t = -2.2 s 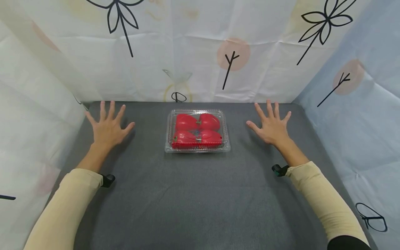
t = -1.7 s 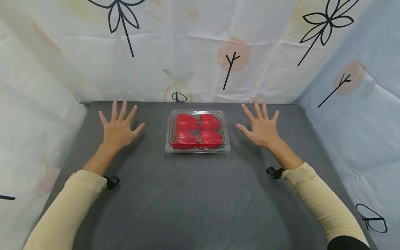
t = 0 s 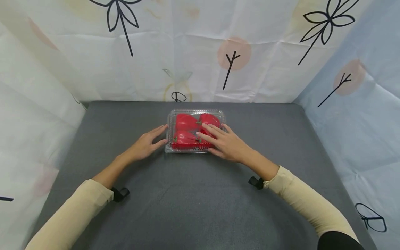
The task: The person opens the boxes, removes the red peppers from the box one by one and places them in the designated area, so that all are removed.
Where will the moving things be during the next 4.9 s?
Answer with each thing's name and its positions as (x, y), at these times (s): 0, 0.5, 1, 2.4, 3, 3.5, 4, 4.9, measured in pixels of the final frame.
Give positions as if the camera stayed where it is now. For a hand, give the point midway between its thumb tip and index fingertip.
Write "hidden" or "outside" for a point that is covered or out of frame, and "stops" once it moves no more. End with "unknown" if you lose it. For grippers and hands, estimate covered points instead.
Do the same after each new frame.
right hand: (203, 144) (196, 149) (193, 153) (178, 152) stops

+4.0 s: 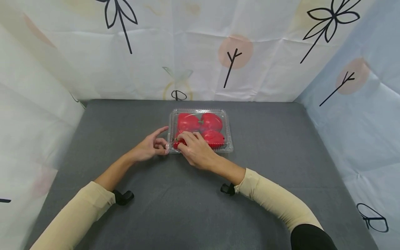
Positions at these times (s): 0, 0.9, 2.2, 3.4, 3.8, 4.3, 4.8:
right hand: (178, 152) (178, 151) (198, 142) (219, 134) (221, 134) stops

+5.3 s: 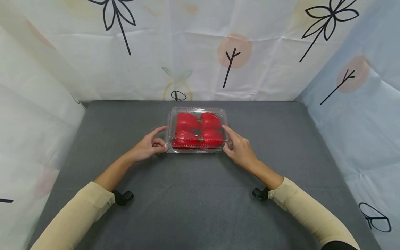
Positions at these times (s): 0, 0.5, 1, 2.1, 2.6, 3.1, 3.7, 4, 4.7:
right hand: (224, 135) (224, 131) (226, 122) (229, 96) (228, 88) (229, 94) (228, 99) (226, 104) (219, 133)

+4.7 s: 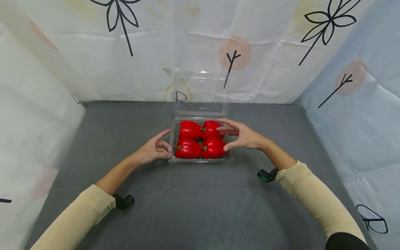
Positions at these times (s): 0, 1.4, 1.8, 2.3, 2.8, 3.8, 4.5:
red bell pepper: (214, 148) (214, 148) (216, 148) (217, 146) (224, 142) (245, 121) (264, 118)
right hand: (220, 134) (213, 147) (213, 147) (214, 143) (220, 137) (247, 116) (266, 112)

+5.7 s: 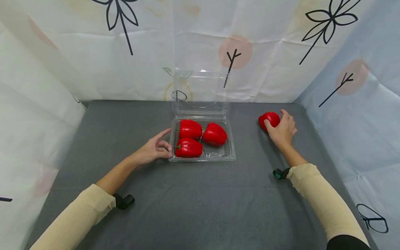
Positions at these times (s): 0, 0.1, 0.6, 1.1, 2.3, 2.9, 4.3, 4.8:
red bell pepper: (215, 135) (215, 135) (215, 135) (215, 135) (215, 135) (216, 133) (251, 116) (251, 121)
right hand: (275, 114) (272, 113) (244, 112) (226, 128) (215, 131) (217, 130) (255, 115) (255, 119)

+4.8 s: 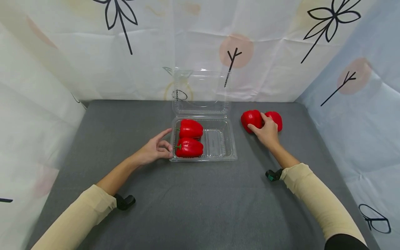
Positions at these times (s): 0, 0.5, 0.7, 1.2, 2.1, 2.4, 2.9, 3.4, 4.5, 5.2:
right hand: (256, 119) (256, 117) (256, 114) (239, 113) (206, 135) (201, 142) (193, 148) stops

